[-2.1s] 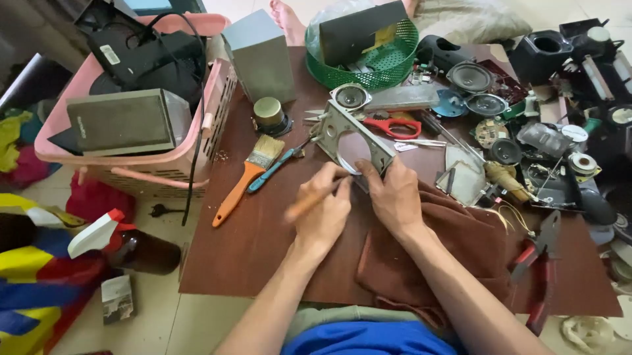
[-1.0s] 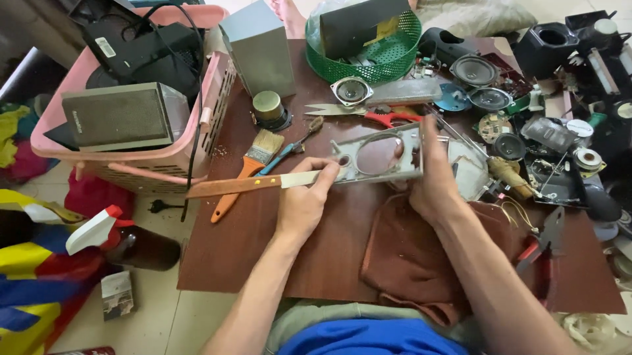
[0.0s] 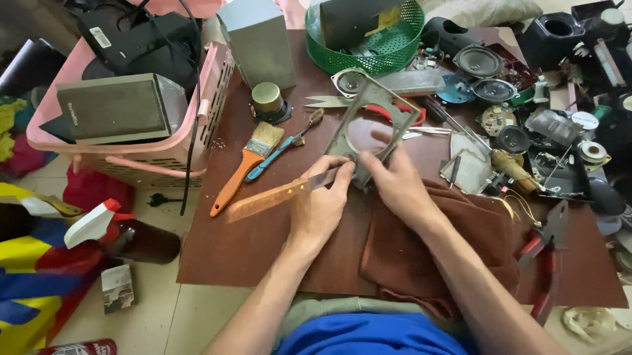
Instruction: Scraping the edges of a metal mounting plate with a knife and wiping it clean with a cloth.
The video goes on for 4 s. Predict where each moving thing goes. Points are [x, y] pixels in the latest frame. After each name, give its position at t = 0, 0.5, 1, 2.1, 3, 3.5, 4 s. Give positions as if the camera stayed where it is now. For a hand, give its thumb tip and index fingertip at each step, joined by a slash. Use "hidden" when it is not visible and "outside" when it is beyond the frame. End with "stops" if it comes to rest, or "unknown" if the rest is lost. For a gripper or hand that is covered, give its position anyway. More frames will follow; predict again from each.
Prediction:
grey metal mounting plate: [368, 130] [371, 130] [369, 131] [355, 155] [352, 146] [351, 151] [349, 150]
wooden-handled knife: [294, 189] [284, 180] [289, 182] [248, 183] [260, 185] [275, 190] [294, 194]
left hand: [354, 168]/[353, 166] [336, 174]/[335, 171] [336, 170]/[334, 171] [316, 163]/[312, 167] [323, 168]/[322, 171] [328, 171]/[327, 170] [334, 169]/[336, 170]
right hand: [360, 157]/[372, 135] [362, 157]/[373, 152] [359, 162]/[372, 152] [366, 155]/[363, 127] [368, 154]/[369, 122] [366, 154]/[368, 137] [365, 155]/[367, 136]

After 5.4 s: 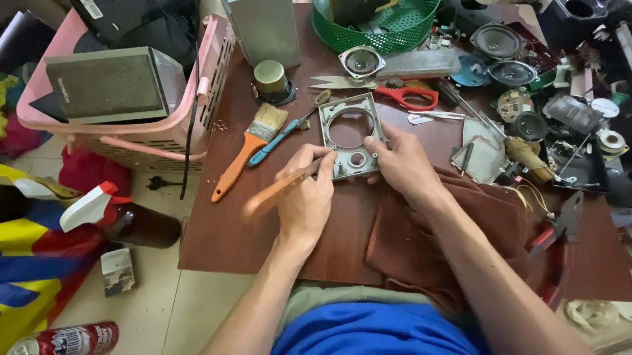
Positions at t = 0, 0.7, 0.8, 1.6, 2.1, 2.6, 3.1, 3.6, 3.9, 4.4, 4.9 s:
grey metal mounting plate: [352, 136] [352, 136] [352, 136] [351, 135] [350, 137] [351, 136] [350, 138] [349, 138] [352, 137] [349, 142] [342, 150]
wooden-handled knife: [294, 179] [290, 179] [295, 182] [290, 178] [285, 181] [282, 167] [260, 136] [263, 136] [264, 139] [258, 158] [279, 200]
left hand: [333, 153]/[335, 158] [333, 155]/[335, 158] [336, 158]/[336, 161] [334, 154]/[334, 157] [335, 160]/[334, 163] [333, 151]/[334, 155] [328, 146]/[325, 147] [331, 148]/[329, 148] [336, 152]/[328, 150] [326, 151]/[321, 155] [325, 178]/[333, 172]
right hand: [368, 137]/[374, 119] [370, 136]/[376, 119] [370, 136]/[376, 118] [369, 138]/[375, 120] [371, 140]/[375, 121] [368, 142]/[374, 121] [367, 141]/[372, 121] [368, 143]/[374, 123] [370, 139]/[374, 122] [378, 136]/[367, 130] [376, 134]/[365, 139]

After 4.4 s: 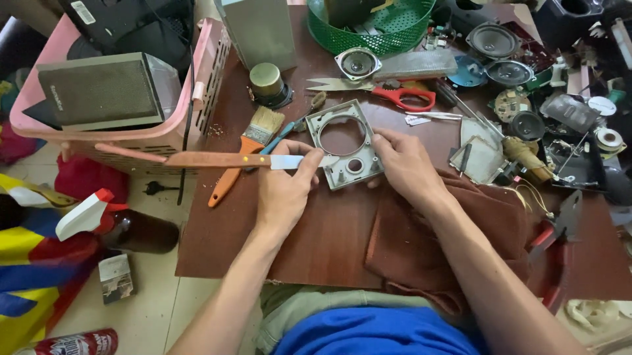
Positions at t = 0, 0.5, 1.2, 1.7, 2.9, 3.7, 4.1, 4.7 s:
grey metal mounting plate: [345, 144] [338, 152] [336, 156] [335, 154] [330, 153] [334, 141] stops
wooden-handled knife: [253, 161] [274, 204] [307, 212] [330, 222] [358, 206] [304, 179] [304, 176] [321, 181]
left hand: [322, 153]/[317, 157] [321, 181]/[329, 175] [339, 175]/[346, 171] [347, 174]/[352, 169] [357, 167]/[354, 166] [340, 151]/[342, 149] [339, 154]/[342, 155] [345, 151]/[349, 153]
right hand: [374, 137]/[364, 131] [372, 136]/[362, 140] [367, 140]/[358, 143] [367, 140]/[358, 141] [367, 141]/[358, 139] [368, 142]/[361, 133] [363, 151]/[363, 143] [357, 170]/[362, 174]

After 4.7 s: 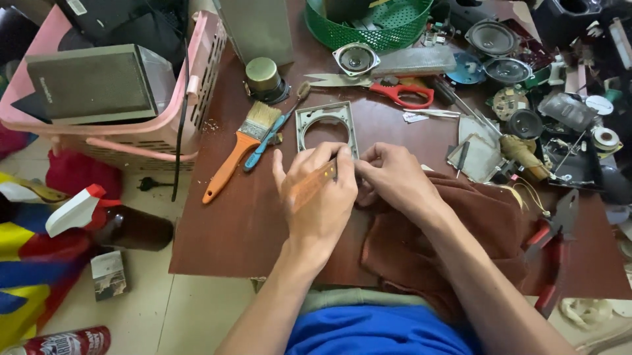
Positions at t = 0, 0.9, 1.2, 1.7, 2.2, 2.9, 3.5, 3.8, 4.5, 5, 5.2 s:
grey metal mounting plate: [327, 141] [329, 143] [331, 142] [326, 141] [331, 140] [352, 123] [353, 129] [353, 130] [353, 120] stops
wooden-handled knife: [318, 179] [341, 186] [335, 169] [359, 186] [365, 190] [258, 193] [291, 193] [291, 200] [276, 177] [284, 170] [279, 164]
left hand: [343, 149]/[347, 152] [355, 151]/[354, 152] [350, 144]/[350, 146] [363, 152]/[357, 153] [364, 147]/[361, 145] [309, 170]/[306, 158] [325, 164]/[334, 154] [328, 168]/[338, 161] [305, 151]/[312, 146] [315, 144]/[321, 141] [318, 149]/[324, 149]
right hand: [354, 169]/[359, 173] [364, 173]/[357, 171] [363, 171]/[356, 171] [351, 174]/[357, 173] [354, 172]/[360, 173] [384, 139]/[404, 121] [356, 176]/[394, 117] [354, 175]/[391, 120] [366, 172]/[384, 107] [369, 170]/[382, 105] [367, 171]/[381, 104]

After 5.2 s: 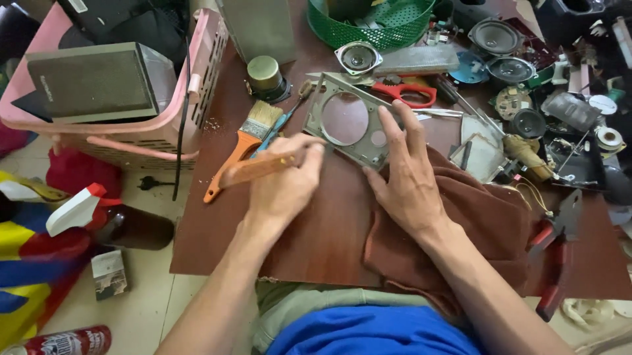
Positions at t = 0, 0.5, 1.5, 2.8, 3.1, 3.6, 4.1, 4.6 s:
grey metal mounting plate: [351, 121] [351, 123] [352, 125] [350, 123] [351, 121] [359, 113] stops
wooden-handled knife: [279, 164] [282, 175] [272, 159] [308, 169] [304, 170] [316, 189] [324, 191] [331, 201]
left hand: [318, 149]/[324, 149] [316, 154]/[323, 152] [295, 136]/[299, 136] [329, 152]/[333, 152] [327, 152]/[329, 154] [348, 166]/[350, 162] [359, 168]/[361, 166] [360, 170]/[362, 168]
right hand: [367, 171]/[381, 103] [369, 170]/[382, 105] [369, 171]/[379, 109] [368, 169]/[373, 114] [364, 170]/[376, 113] [364, 155]/[387, 105] [364, 156]/[381, 112] [365, 156]/[380, 114]

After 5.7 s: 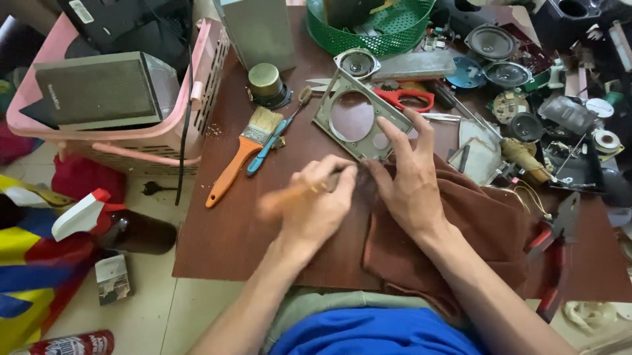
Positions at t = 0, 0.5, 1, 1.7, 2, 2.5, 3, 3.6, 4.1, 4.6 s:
grey metal mounting plate: [360, 118] [366, 120] [379, 113] [379, 116] [378, 119] [379, 116] [379, 119] [355, 145] [351, 148] [358, 130]
wooden-handled knife: [308, 190] [280, 168] [300, 182] stops
blue toothbrush: [279, 129] [279, 129] [284, 124] [282, 91] [292, 124] [348, 178] [313, 145] [317, 134] stops
brown spray bottle with white and red trigger: [122, 228] [122, 228] [122, 228] [122, 228] [122, 228] [122, 228] [122, 228] [122, 228] [108, 228] [129, 227]
left hand: [352, 172]/[353, 169] [298, 163]/[309, 174] [279, 127]/[274, 129] [284, 108]/[272, 105] [306, 122]/[298, 114] [342, 192]/[341, 187] [313, 159]/[311, 151] [118, 197]/[115, 196] [127, 208]/[90, 219] [132, 197]/[108, 206]
right hand: [364, 160]/[379, 116] [371, 150]/[395, 121] [375, 149]/[402, 117] [375, 148]/[404, 114] [377, 147]/[405, 115] [385, 145]/[410, 112] [384, 144]/[407, 116] [380, 153]/[396, 140] [383, 145]/[387, 148] [390, 115]/[395, 108]

